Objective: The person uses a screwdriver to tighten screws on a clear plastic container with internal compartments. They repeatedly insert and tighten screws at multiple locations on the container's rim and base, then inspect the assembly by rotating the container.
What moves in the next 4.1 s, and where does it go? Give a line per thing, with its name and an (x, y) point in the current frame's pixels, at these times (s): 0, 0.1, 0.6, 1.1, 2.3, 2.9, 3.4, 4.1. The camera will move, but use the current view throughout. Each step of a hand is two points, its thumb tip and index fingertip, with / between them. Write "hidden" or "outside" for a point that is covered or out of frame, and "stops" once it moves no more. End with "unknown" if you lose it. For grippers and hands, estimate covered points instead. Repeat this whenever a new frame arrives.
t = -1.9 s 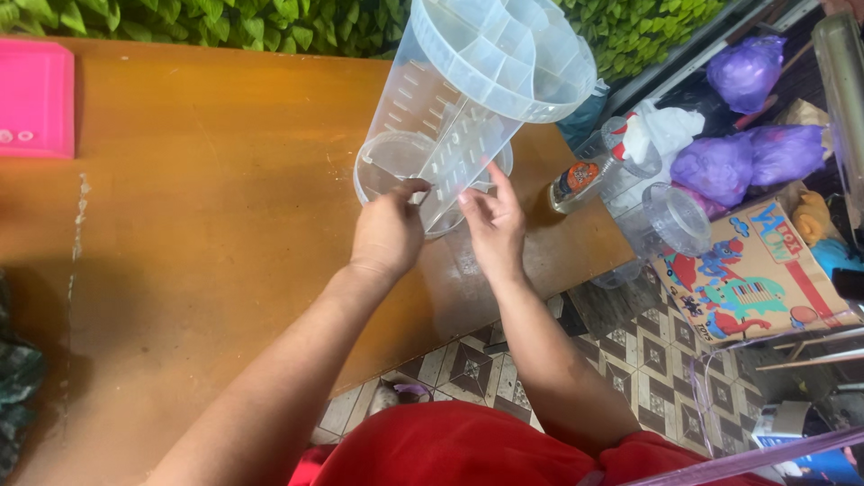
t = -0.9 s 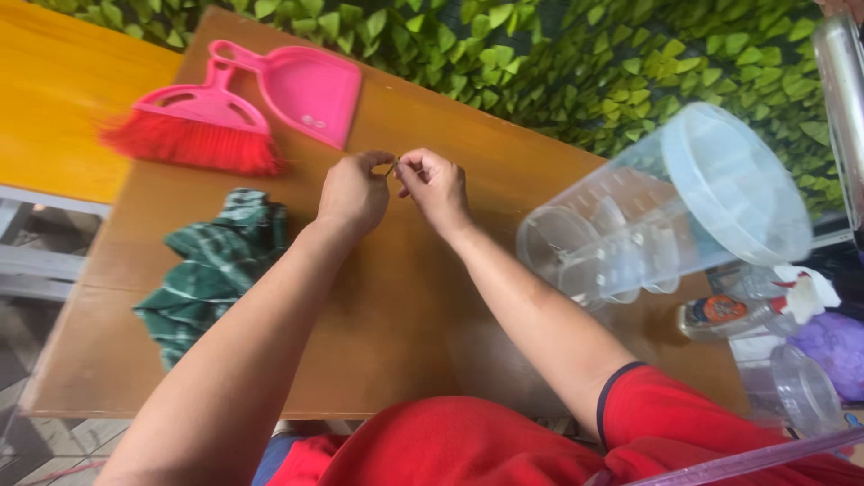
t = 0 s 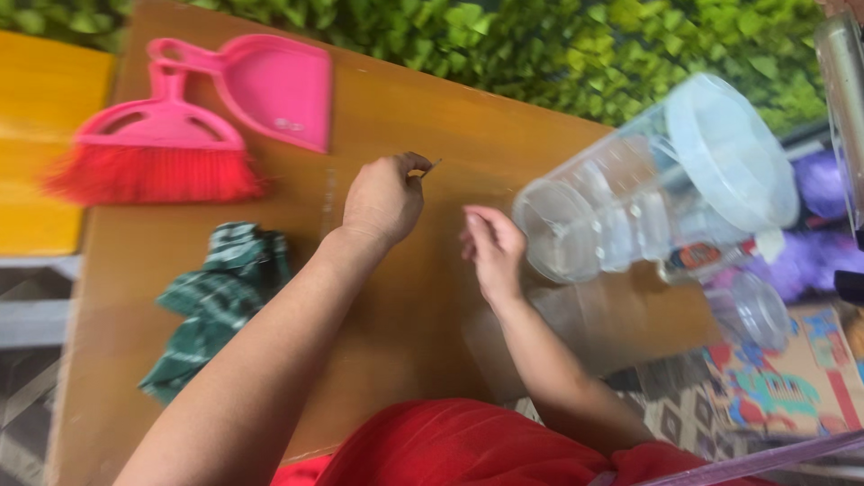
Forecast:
yellow-handled screwdriver: (416, 177) (476, 191) (618, 208) (623, 205) (595, 224) (630, 206) (621, 215) (557, 228)
left hand: (411, 179)/(424, 166) (463, 194)/(480, 182) (589, 212)/(608, 208) (589, 213)/(609, 210) (602, 220)/(608, 203) (600, 225)/(606, 196) (588, 225)/(599, 205) (524, 228)/(541, 215)
right hand: (473, 219)/(467, 213) (550, 255)/(544, 250) (621, 246)/(670, 224) (612, 246)/(639, 227) (609, 247)/(620, 235) (605, 241)/(613, 229) (601, 240)/(612, 230) (612, 268)/(632, 255)

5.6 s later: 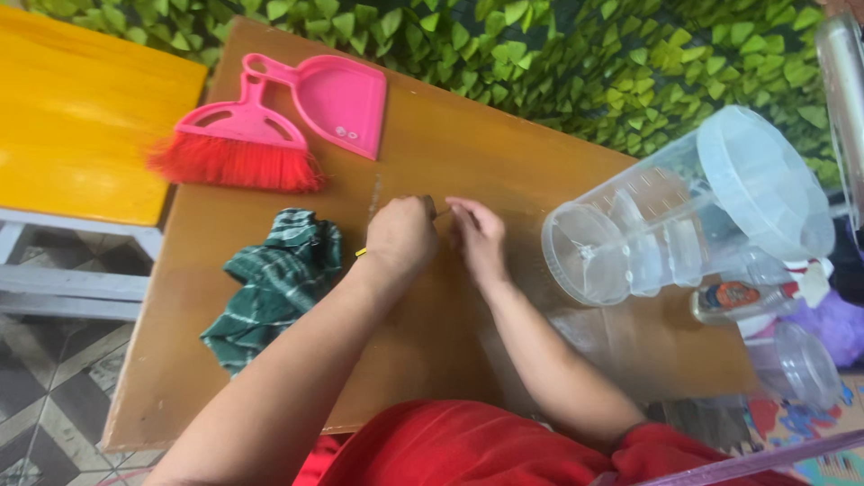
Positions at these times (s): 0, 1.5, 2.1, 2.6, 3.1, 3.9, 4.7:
clear plastic rotating organizer: (682, 216) (670, 214) (671, 209) (646, 207) (649, 203) (657, 213) (658, 212)
yellow-handled screwdriver: (402, 232) (493, 280) (493, 280) (493, 280) (493, 280) (560, 266) (631, 260)
small clear plastic shelf tray: hidden (622, 256) (652, 240) (652, 240) hidden hidden hidden
left hand: (423, 225)/(427, 217) (610, 260)/(617, 231) (615, 274)/(600, 245) (613, 283)/(605, 256) (607, 291)/(607, 263) (514, 257)/(510, 258) (572, 257)/(569, 256)
right hand: (457, 209)/(449, 203) (640, 259)/(636, 245) (650, 268)/(639, 268) (635, 275)/(636, 251) (645, 280)/(640, 264) (611, 292)/(658, 262) (603, 286)/(606, 264)

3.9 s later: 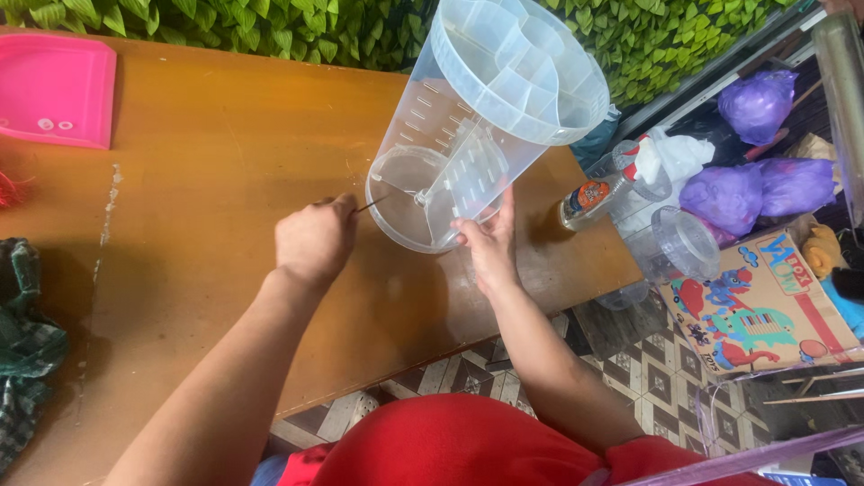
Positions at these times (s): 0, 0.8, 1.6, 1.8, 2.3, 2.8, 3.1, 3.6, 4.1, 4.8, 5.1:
yellow-handled screwdriver: (354, 212) (428, 186) (441, 174) (438, 179) (442, 186) (428, 215) (352, 206) (86, 147) (132, 154) (195, 165) (376, 211)
left hand: (346, 215)/(347, 218) (409, 199)/(409, 198) (422, 202)/(426, 190) (423, 207)/(434, 179) (442, 220)/(438, 173) (413, 237)/(427, 204) (344, 224)/(361, 189) (119, 170)/(119, 131) (64, 141)/(59, 140) (224, 176)/(245, 168) (378, 223)/(402, 217)
right hand: (461, 225)/(506, 181) (457, 221)/(458, 197) (456, 220)/(457, 197) (457, 220)/(455, 202) (459, 221)/(459, 195) (459, 220)/(470, 191) (456, 242)/(516, 199) (278, 246)/(276, 224) (231, 220)/(231, 204) (362, 240)/(354, 243) (513, 241)/(540, 220)

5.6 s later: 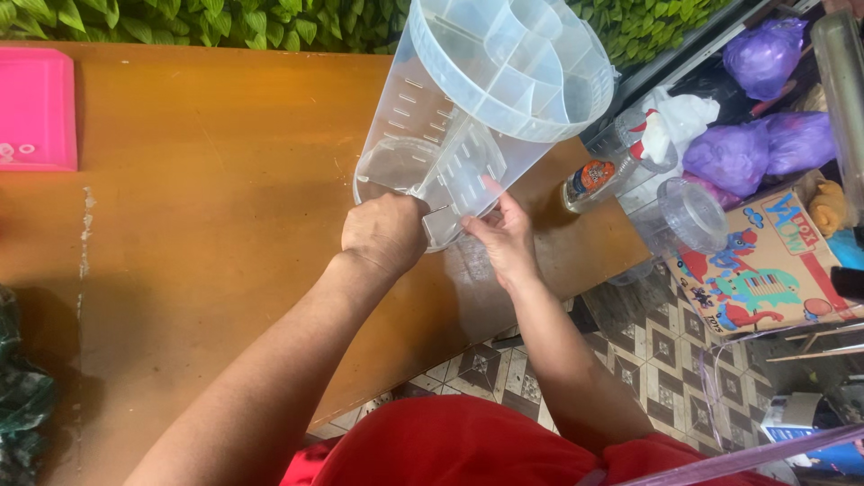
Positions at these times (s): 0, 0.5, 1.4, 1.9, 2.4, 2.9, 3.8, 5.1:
clear plastic rotating organizer: (470, 124) (471, 121) (472, 124) (470, 126) (463, 130) (457, 113) (457, 113) (429, 132)
yellow-handled screwdriver: (428, 213) (445, 212) (458, 226) (460, 241) (460, 244) (359, 225) outside (196, 272)
left hand: (408, 227)/(422, 222) (415, 227)/(415, 229) (438, 238)/(451, 205) (438, 242)/(448, 200) (443, 261)/(449, 221) (350, 231)/(358, 190) (61, 221)/(66, 201) (442, 256)/(415, 181)
right hand: (463, 221)/(483, 178) (461, 216)/(468, 189) (462, 221)/(464, 216) (464, 221)/(465, 217) (460, 222)/(463, 218) (472, 246)/(491, 222) (83, 139)/(92, 142) (502, 202)/(493, 189)

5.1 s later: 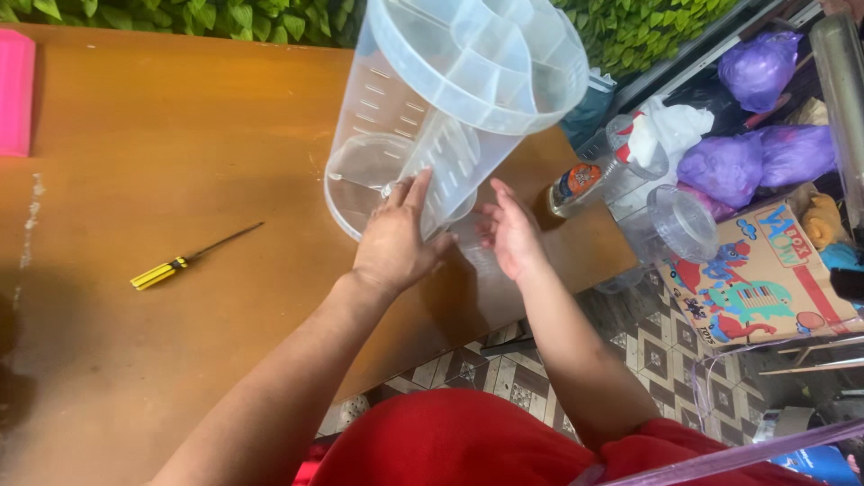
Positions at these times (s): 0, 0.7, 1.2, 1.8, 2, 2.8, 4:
clear plastic rotating organizer: (435, 124) (417, 106) (392, 104) (421, 108) (420, 111) (422, 104) (423, 105)
small clear plastic shelf tray: (454, 169) (505, 152) (462, 139) (474, 149) stops
left hand: (447, 242)/(421, 170) (424, 226)/(402, 170) (370, 228)/(366, 191) (391, 254)/(377, 211) (377, 252)/(367, 227) (400, 239)/(382, 228) (394, 169)/(381, 163)
right hand: (504, 194)/(495, 183) (492, 160)/(499, 137) (448, 146)/(450, 136) (458, 181)/(468, 161) (476, 177)/(476, 158) (467, 196)/(463, 179) (448, 170)/(443, 147)

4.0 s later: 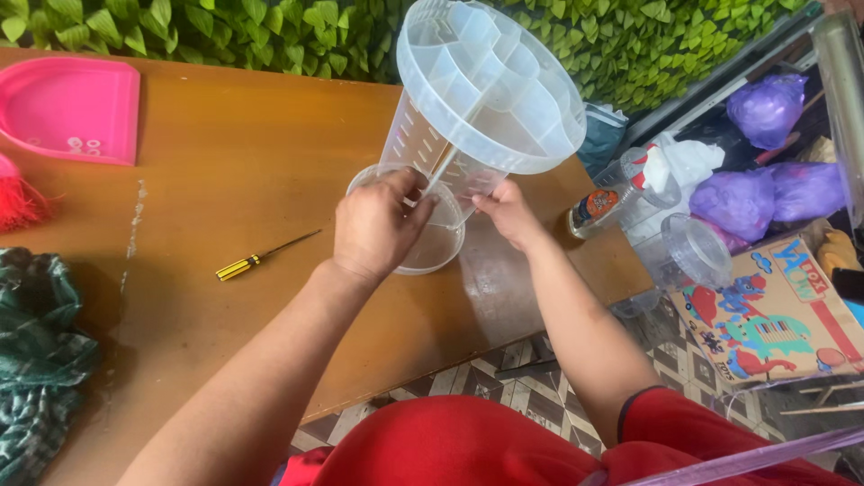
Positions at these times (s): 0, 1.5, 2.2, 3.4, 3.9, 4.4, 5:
clear plastic rotating organizer: (456, 138) (460, 140) (457, 133) (459, 142) (462, 144) (440, 146) (435, 147)
yellow-handled screwdriver: (263, 257) hidden hidden (522, 235) (608, 129) (447, 73) (428, 73)
left hand: (433, 198)/(421, 191) (429, 19)/(437, 21) (390, 13)/(418, 6) (448, 201)/(445, 167) (453, 162)/(454, 144) (386, 102)/(392, 93) (378, 97)/(384, 91)
right hand: (476, 198)/(471, 176) (560, 99)/(573, 71) (559, 177)/(553, 165) (537, 218)/(520, 210) (589, 130)/(580, 112) (476, 56)/(447, 67) (466, 49)/(434, 67)

